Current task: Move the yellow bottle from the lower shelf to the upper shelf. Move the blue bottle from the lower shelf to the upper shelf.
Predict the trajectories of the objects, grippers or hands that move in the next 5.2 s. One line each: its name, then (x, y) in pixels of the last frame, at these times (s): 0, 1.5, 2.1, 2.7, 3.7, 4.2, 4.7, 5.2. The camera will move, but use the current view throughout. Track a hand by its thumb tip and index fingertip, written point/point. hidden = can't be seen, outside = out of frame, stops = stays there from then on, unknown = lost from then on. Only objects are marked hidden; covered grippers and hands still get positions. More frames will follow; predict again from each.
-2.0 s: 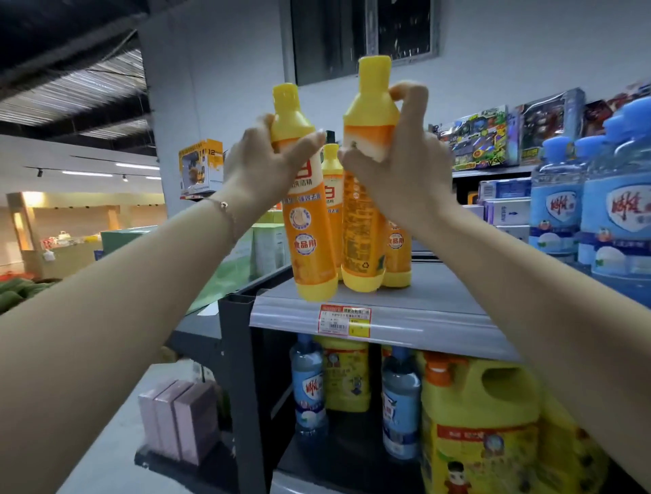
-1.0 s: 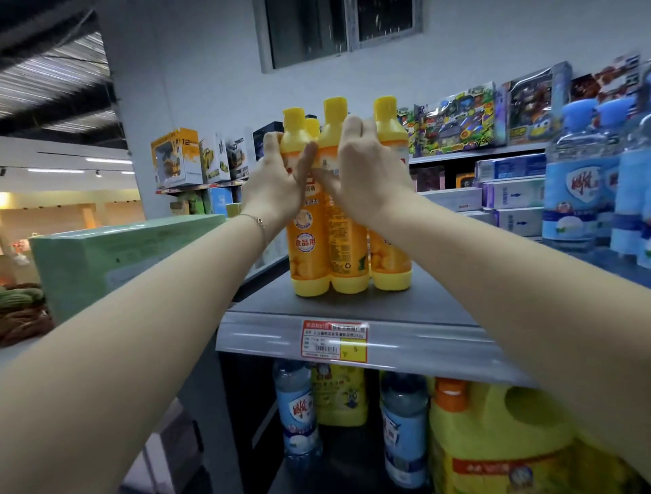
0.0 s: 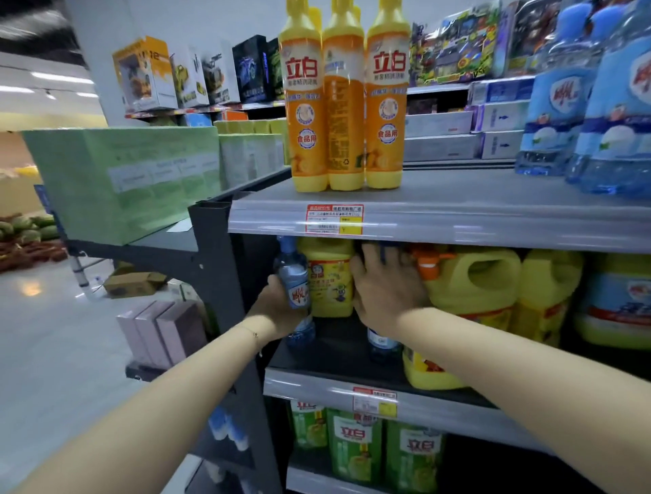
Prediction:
clear blue dish soap bottle: (295, 290) (298, 324) (488, 172) (623, 31) (557, 98) (559, 97) (593, 82) (601, 75)
clear blue dish soap bottle: (382, 306) (358, 316) (635, 148) outside outside outside outside outside
left hand: (307, 305)/(287, 289) (321, 342)/(303, 311) (546, 162)/(522, 115) outside (588, 86)/(529, 123) (558, 132)/(551, 145) (627, 146)/(574, 134) outside/(626, 142)
right hand: (356, 294)/(358, 256) (344, 337)/(355, 288) (617, 97)/outside outside outside outside outside outside

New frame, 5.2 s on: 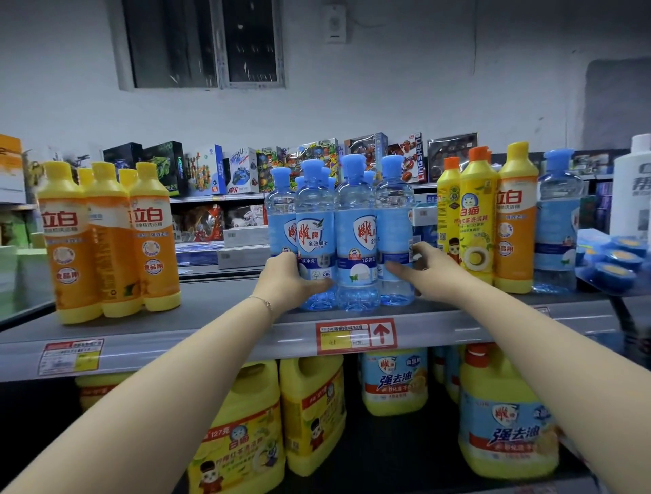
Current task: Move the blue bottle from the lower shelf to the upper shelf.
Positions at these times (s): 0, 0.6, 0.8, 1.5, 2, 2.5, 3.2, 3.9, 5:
clear blue dish soap bottle: (316, 236) (303, 236) (302, 237) (310, 237) stops
left hand: (334, 281)/(313, 271) (322, 274)/(277, 248) (327, 271)/(274, 237) (337, 276)/(311, 245) (351, 280)/(315, 251) (344, 275)/(312, 252) (344, 274)/(310, 252) (342, 275)/(311, 251) (451, 254)/(442, 239)
right hand: (381, 262)/(400, 252) (367, 264)/(389, 249) (368, 243)/(373, 247) (366, 243)/(368, 237) (368, 242)/(394, 226) (378, 230)/(386, 235) (389, 270)/(385, 245) (387, 283)/(385, 254) (451, 246)/(457, 231)

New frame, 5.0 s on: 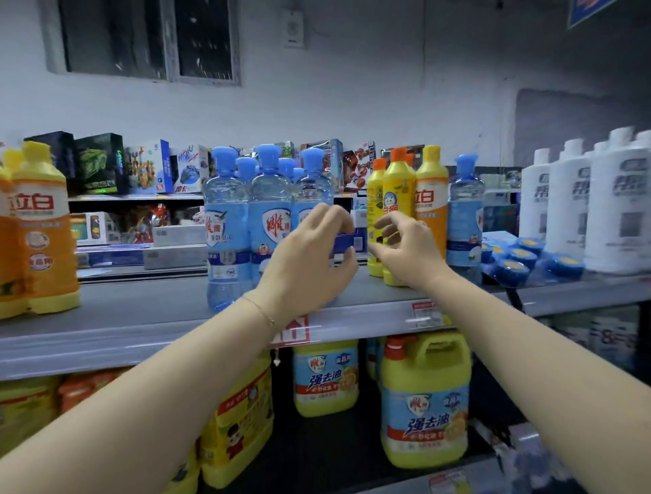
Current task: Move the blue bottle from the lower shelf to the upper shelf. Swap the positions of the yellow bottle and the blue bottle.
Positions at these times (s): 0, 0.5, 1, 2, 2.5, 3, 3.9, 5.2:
orange dish soap bottle with yellow cap: (431, 204) (431, 204) (435, 220) (288, 160) (138, 183) outside outside outside
clear blue dish soap bottle: (465, 220) (465, 220) (466, 225) (355, 185) (147, 201) (164, 233) (172, 237) (172, 237)
left hand: (353, 245)/(347, 231) (431, 203)/(416, 184) (466, 172)/(429, 160) (317, 102)/(285, 76) unknown
right hand: (367, 242)/(373, 227) (463, 240)/(497, 212) (448, 251)/(461, 237) (321, 228)/(352, 210) (98, 252)/(156, 226) (136, 251)/(187, 238) outside/(12, 255) outside/(31, 481)

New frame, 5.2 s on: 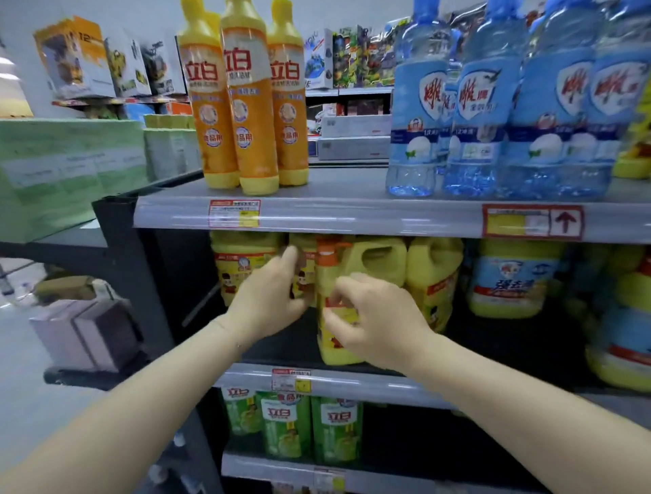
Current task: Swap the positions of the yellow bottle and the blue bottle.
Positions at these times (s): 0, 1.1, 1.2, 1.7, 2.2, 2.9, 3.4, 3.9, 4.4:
large yellow jug with yellow label: (361, 297) (233, 289) (234, 287) (228, 289) stops
large yellow jug with yellow label: hidden (354, 282) (354, 282) (349, 280) (306, 280) stops
large yellow jug with yellow label: (433, 283) (433, 283) (433, 283) (433, 283) (433, 283) (421, 291) (395, 284) stops
large yellow jug with blue label: (626, 326) (626, 326) (626, 326) (626, 326) (626, 326) (626, 326) (626, 326) (626, 326) outside
left hand: (317, 287)/(303, 265) (224, 308)/(203, 306) (236, 305)/(225, 302) (355, 313)/(332, 289) (326, 313)/(320, 301) (421, 318)/(395, 283) (366, 308)/(359, 302) (486, 337)/(482, 319) outside/(625, 306)
right hand: (322, 309)/(337, 308) (256, 334)/(263, 311) (285, 318)/(296, 300) (353, 303)/(363, 280) (338, 310)/(332, 310) (437, 306)/(447, 284) (403, 314)/(418, 283) (488, 311)/(488, 317) outside

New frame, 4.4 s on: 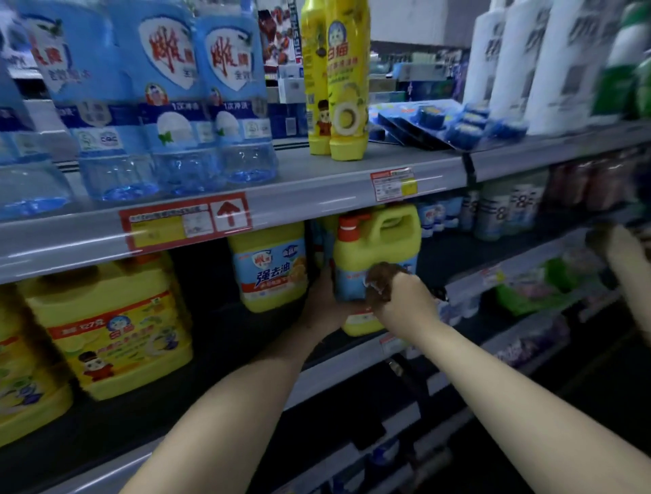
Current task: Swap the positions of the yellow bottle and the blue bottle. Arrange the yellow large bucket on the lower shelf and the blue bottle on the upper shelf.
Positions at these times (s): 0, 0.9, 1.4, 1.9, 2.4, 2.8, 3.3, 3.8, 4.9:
large yellow jug with yellow label: (22, 377) (22, 377) (22, 377) outside outside outside outside stops
large yellow jug with blue label: (376, 267) (293, 273) (292, 281) stops
left hand: (371, 308)/(348, 267) (290, 300)/(260, 280) (146, 367)/(145, 348) outside outside outside outside outside (129, 150)/(109, 126)
right hand: (371, 289)/(368, 282) (295, 310)/(294, 284) (152, 369)/(144, 356) outside outside outside outside outside (194, 153)/(206, 142)

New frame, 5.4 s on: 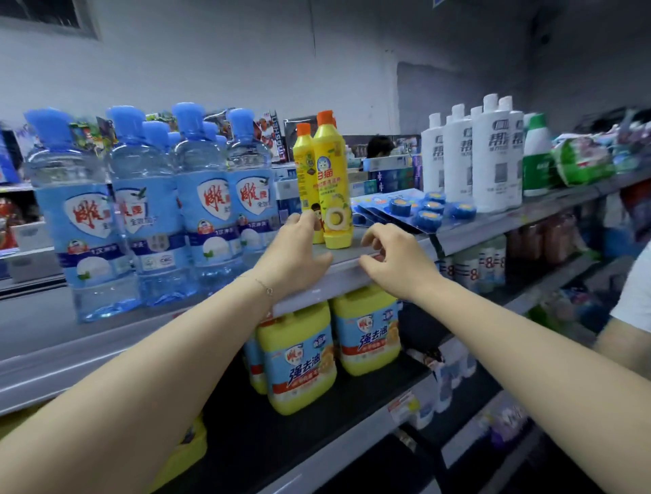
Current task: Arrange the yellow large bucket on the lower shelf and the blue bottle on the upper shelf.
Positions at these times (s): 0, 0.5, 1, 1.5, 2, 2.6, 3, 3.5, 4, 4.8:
slim yellow bottle with orange cap: (333, 181) (332, 181) (329, 182) (325, 182) (325, 183) (320, 186) (320, 186) (320, 186) hidden hidden
left hand: (330, 250)/(321, 229) (364, 226)/(320, 205) (350, 223)/(323, 210) (349, 222)/(322, 211) (341, 199)/(317, 195) (246, 226)/(230, 201) (183, 259)/(153, 237) (24, 346)/outside outside outside
right hand: (359, 254)/(363, 246) (361, 218)/(365, 203) (350, 214)/(349, 200) (344, 219)/(343, 209) (349, 200)/(355, 196) (246, 210)/(265, 200) (248, 219)/(267, 183) (39, 345)/(34, 315) outside outside

